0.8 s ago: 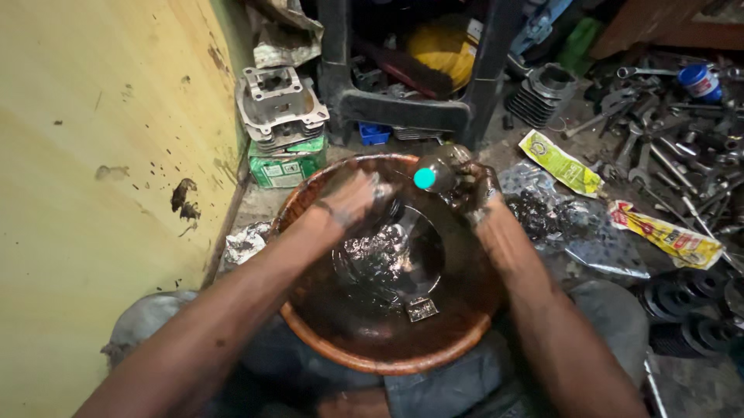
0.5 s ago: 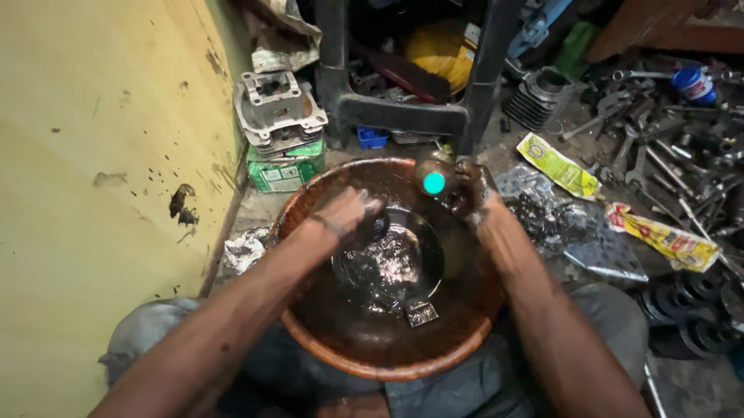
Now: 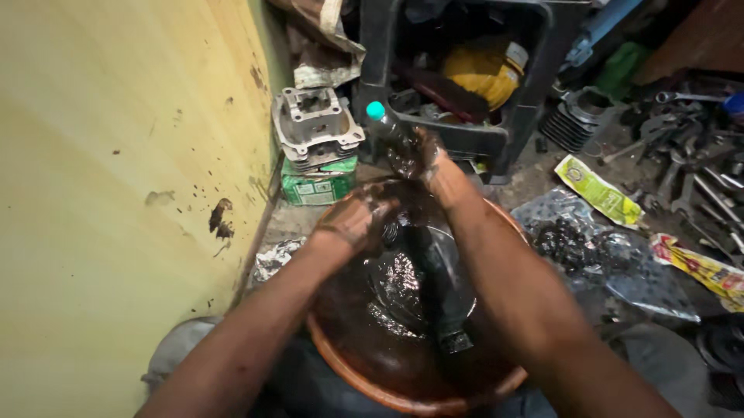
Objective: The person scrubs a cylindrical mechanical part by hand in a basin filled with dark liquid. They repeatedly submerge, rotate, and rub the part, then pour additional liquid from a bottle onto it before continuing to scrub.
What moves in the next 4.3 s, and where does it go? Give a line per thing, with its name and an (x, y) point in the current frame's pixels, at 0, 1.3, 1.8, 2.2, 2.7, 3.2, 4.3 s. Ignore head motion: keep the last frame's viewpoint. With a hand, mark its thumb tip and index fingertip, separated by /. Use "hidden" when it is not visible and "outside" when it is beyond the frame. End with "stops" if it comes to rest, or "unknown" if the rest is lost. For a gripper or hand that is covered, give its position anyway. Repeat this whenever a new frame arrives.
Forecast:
small plastic bottle with teal cap: (394, 137) (392, 154) stops
black cylindrical mechanical part: (389, 228) (425, 243) (436, 237) (436, 261) (457, 239) (460, 225) outside
left hand: (371, 209)/(390, 199) (403, 264)/(395, 196) (389, 235)/(388, 220) (381, 230)/(386, 224) (376, 226)/(393, 229) (396, 240)/(401, 225) (419, 238)/(420, 229)
right hand: (416, 128)/(400, 131) (426, 277)/(433, 224) (430, 268)/(450, 237) (439, 299)/(472, 275) (452, 264)/(470, 221) (448, 261)/(463, 242) outside

